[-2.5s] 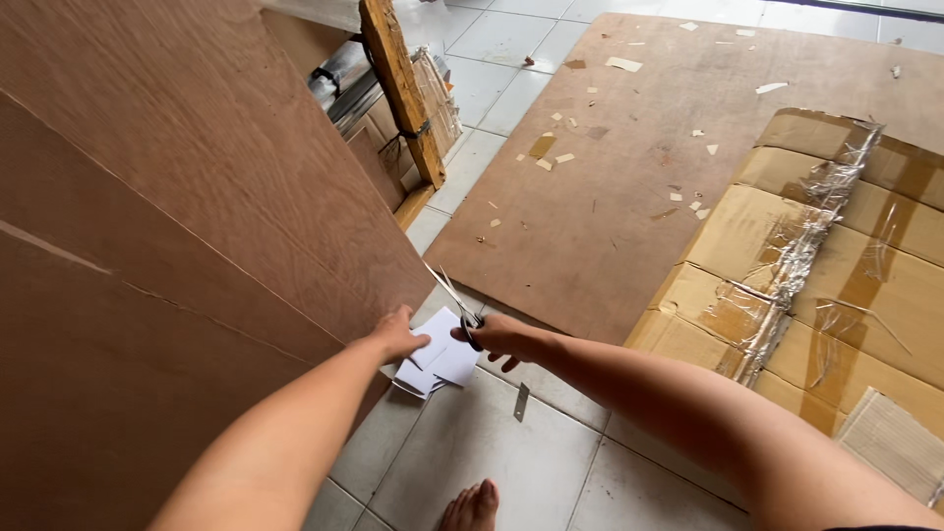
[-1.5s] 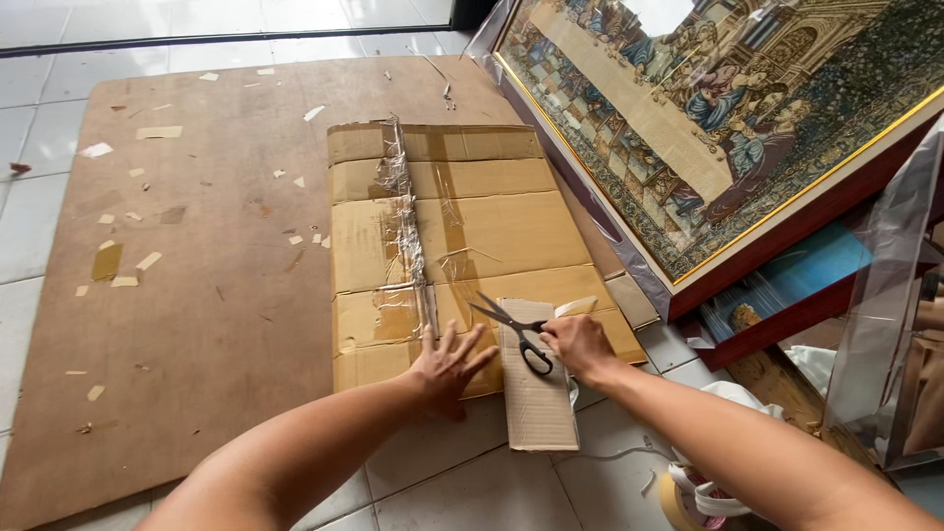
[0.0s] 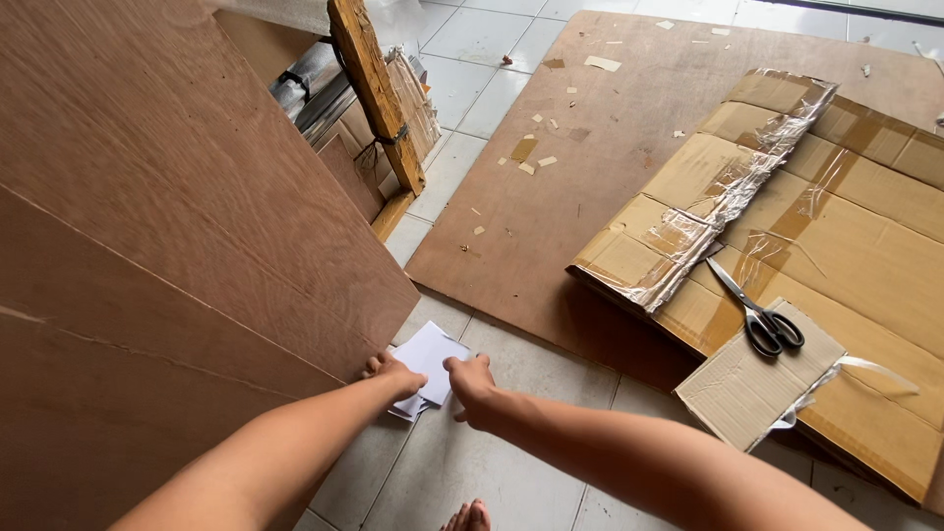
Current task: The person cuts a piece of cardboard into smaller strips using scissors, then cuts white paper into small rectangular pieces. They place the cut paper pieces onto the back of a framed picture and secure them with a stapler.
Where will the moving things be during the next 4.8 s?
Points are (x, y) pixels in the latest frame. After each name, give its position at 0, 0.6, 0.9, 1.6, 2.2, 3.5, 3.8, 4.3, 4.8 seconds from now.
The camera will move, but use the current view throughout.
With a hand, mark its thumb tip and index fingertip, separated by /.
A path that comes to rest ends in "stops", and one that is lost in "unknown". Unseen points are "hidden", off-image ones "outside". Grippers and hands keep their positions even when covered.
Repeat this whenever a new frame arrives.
black-handled scissors: (755, 311) (755, 311) (755, 311) (755, 311) (774, 316) (890, 395) (907, 403) outside outside
folded white paper stack: (428, 364) (504, 315) (748, 283) (837, 375) (753, 348) (778, 353) (785, 353) (783, 346) (751, 350)
left hand: (432, 382)/(382, 356) (510, 342)/(499, 311) (693, 310)/(699, 285) (748, 384)/(764, 362) (725, 325)/(698, 327) (709, 360)/(705, 312) (706, 360)/(712, 313) (732, 363)/(711, 309) (725, 357)/(712, 331)
right hand: (446, 364)/(476, 362) (493, 336)/(498, 321) (705, 312)/(712, 298) (789, 383)/(803, 333) (773, 330)/(763, 327) (813, 392)/(813, 386) (796, 394)/(793, 390) (791, 370)/(785, 367) (742, 355)/(747, 349)

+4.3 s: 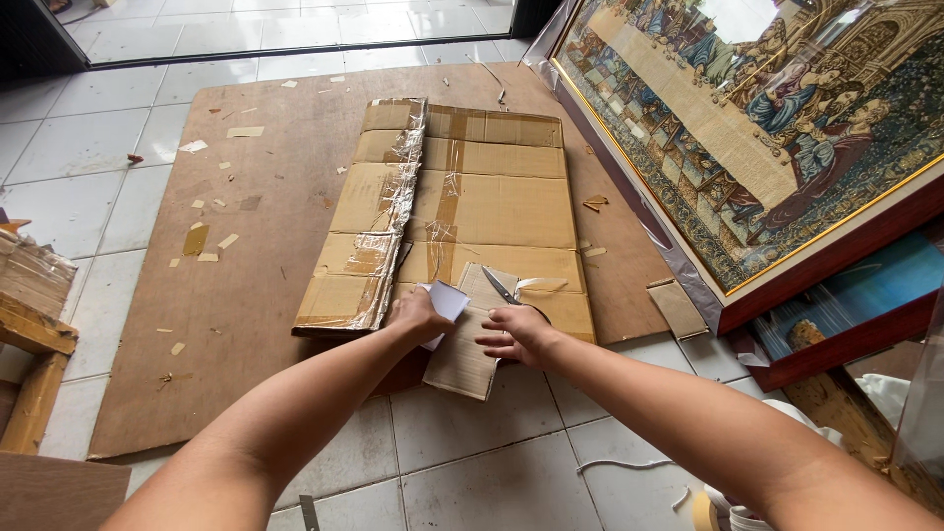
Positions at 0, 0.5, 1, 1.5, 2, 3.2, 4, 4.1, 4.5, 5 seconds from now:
black-handled scissors: (512, 298) (512, 298) (512, 298) (512, 298) (512, 298) (513, 308) (530, 297) (530, 293) (527, 303) (521, 304)
folded white paper: hidden hidden hidden (479, 312) (477, 311) (473, 303) (476, 300) (482, 302) (499, 306) (496, 305)
folded white paper stack: (444, 310) (426, 315) (428, 307) (409, 314) stops
left hand: (456, 332)/(425, 300) (458, 329)/(442, 315) (446, 320)/(437, 300) (464, 303)/(459, 300) (479, 294)/(473, 290) (463, 297)/(465, 290) (465, 292)/(466, 285) (472, 293)/(474, 287) (492, 300)/(490, 291) (490, 299)/(489, 289)
right hand: (488, 313)/(491, 312) (464, 321)/(467, 313) (459, 311)/(469, 309) (470, 300)/(477, 295) (466, 314)/(480, 300) (534, 323)/(539, 316) (519, 313)/(525, 315) (511, 307)/(533, 315) (505, 329)/(526, 325) (504, 330)/(524, 324)

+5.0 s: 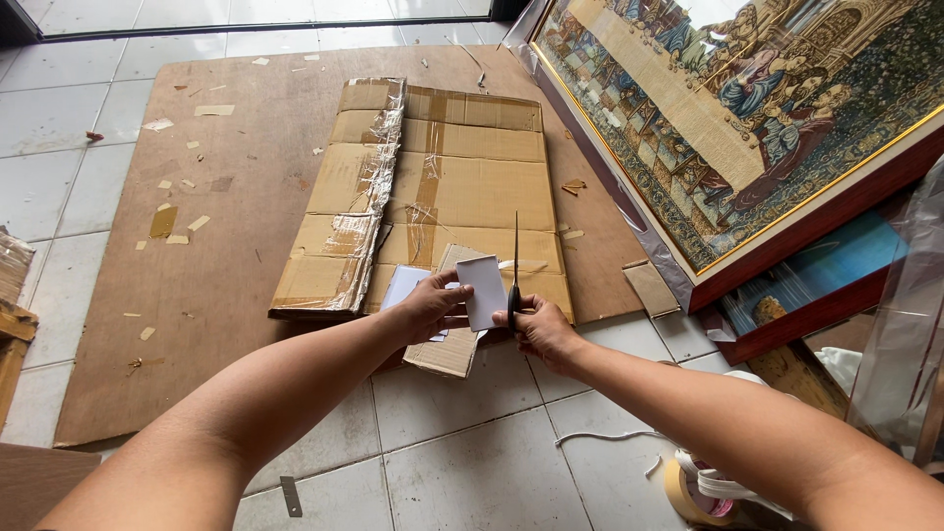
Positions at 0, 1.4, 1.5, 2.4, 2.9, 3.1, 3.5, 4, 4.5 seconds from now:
black-handled scissors: (515, 288) (504, 342) (504, 342) (503, 355) (506, 351) (507, 349) (515, 346) (572, 320) (610, 295)
folded white paper: (482, 292) (468, 287) (468, 287) (469, 297) (475, 308) (482, 309) (491, 336) (501, 308) (553, 289)
left hand: (476, 285)/(475, 276) (461, 282)/(460, 269) (462, 283)/(461, 270) (458, 298)/(462, 285) (464, 312)/(469, 300) (470, 314)/(474, 310) (480, 334)/(484, 334) (493, 310)/(493, 298) (546, 290)/(542, 289)
right hand: (491, 317)/(511, 310) (490, 354)/(500, 381) (490, 351)/(500, 379) (483, 360)/(501, 386) (486, 361)/(503, 387) (486, 358)/(499, 379) (502, 375)/(518, 390) (531, 329)/(533, 335) (570, 308)/(584, 307)

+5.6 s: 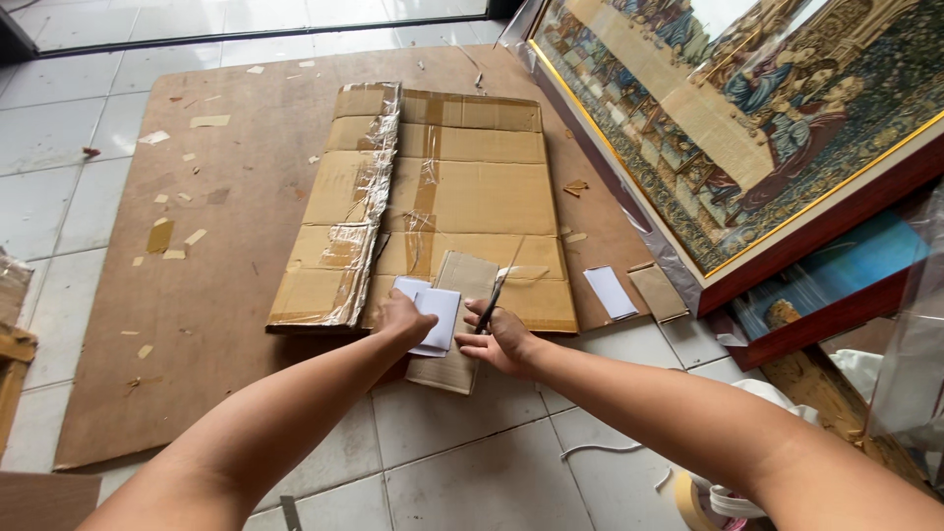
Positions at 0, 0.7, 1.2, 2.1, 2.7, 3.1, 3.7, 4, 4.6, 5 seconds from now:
black-handled scissors: (493, 299) (496, 284) (510, 284) (520, 291) (521, 289) (501, 349) (501, 342) stops
folded white paper: (434, 320) (459, 300) (480, 334) (484, 327) (479, 304) (449, 284) (456, 291) (454, 291) (471, 304) (467, 308)
left hand: (436, 317)/(396, 296) (462, 297)/(455, 289) (480, 318)/(477, 316) (479, 312)/(483, 307) (478, 309)/(482, 304) (450, 286)/(450, 283) (456, 292)/(456, 292) (455, 293)/(454, 295) (470, 310)/(469, 312) (468, 314)/(465, 315)
right hand: (462, 303)/(469, 306) (463, 296)/(482, 294) (477, 309)/(496, 292) (488, 314)/(505, 302) (491, 303)/(507, 301) (489, 357)/(499, 389) (488, 345)/(498, 378) stops

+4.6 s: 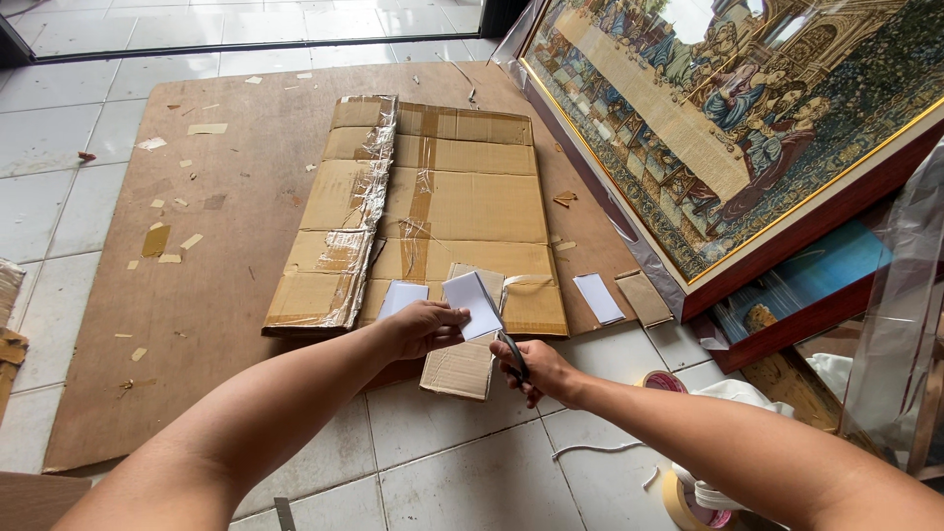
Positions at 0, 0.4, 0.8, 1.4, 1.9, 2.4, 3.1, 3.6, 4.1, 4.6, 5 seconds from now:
black-handled scissors: (503, 336) (502, 340) (508, 341) (560, 304) (633, 280) (494, 296) (500, 298) (501, 312) (487, 315) (512, 284) (513, 291)
folded white paper: (472, 305) (469, 309) (479, 322) (512, 304) (591, 289) stops
folded white paper stack: (403, 299) (403, 299) (403, 299) (403, 299) (401, 295) (416, 304) (475, 312) (476, 306) (482, 319) (473, 288) (468, 289)
left hand: (470, 313)/(469, 315) (468, 316)/(465, 318) (476, 327)/(474, 330) (500, 299)/(498, 313) (430, 276)/(429, 293) (433, 333)/(384, 302) (477, 329)/(477, 325) (473, 316)/(474, 327) (483, 318)/(484, 334) (464, 291)/(471, 295) (483, 307)/(477, 306)
right hand: (487, 342)/(501, 373) (485, 349)/(502, 374) (495, 360)/(507, 374) (530, 313)/(539, 319) (612, 296)/(634, 295) (471, 314)/(485, 312) (462, 300)/(472, 314) (462, 331)/(492, 269) (477, 365)/(481, 291) (481, 299)/(498, 290) (481, 310)/(494, 310)

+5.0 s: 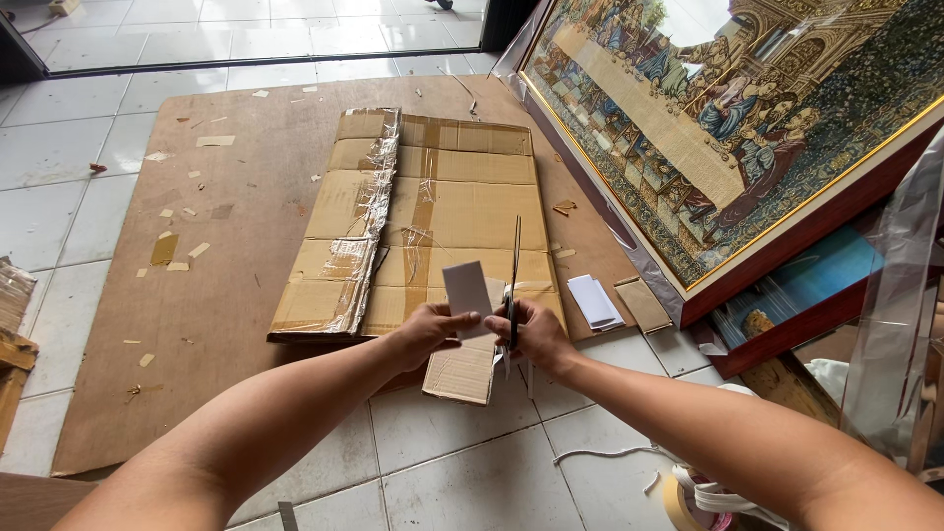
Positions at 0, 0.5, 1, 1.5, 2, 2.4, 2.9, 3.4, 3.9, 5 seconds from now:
black-handled scissors: (513, 299) (494, 350) (495, 344) (496, 344) (493, 354) (497, 343) (504, 345) (535, 323) (622, 299) (428, 247)
large flattened taped cardboard box: (423, 221) (423, 221) (423, 221) (423, 221) (423, 221) (423, 221) (423, 221) (423, 221) (423, 221) (356, 168)
folded white paper stack: (468, 298) (454, 289) (457, 290) (457, 289) (458, 296) (467, 310) (476, 319) (474, 307) (582, 287) (588, 297)
left hand: (483, 316)/(477, 315) (469, 307)/(464, 304) (471, 307)/(466, 304) (472, 305)/(465, 303) (473, 311)/(465, 310) (485, 329)/(477, 328) (496, 338)/(488, 337) (498, 322)/(488, 319) (552, 300)/(538, 320) (405, 305)/(394, 275)
right hand: (482, 319)/(494, 318) (478, 361)/(492, 383) (482, 351)/(489, 378) (480, 348)/(489, 379) (475, 360)/(492, 388) (480, 356)/(495, 386) (488, 362)/(501, 379) (505, 328)/(506, 348) (594, 303)/(603, 306) (406, 249)/(421, 261)

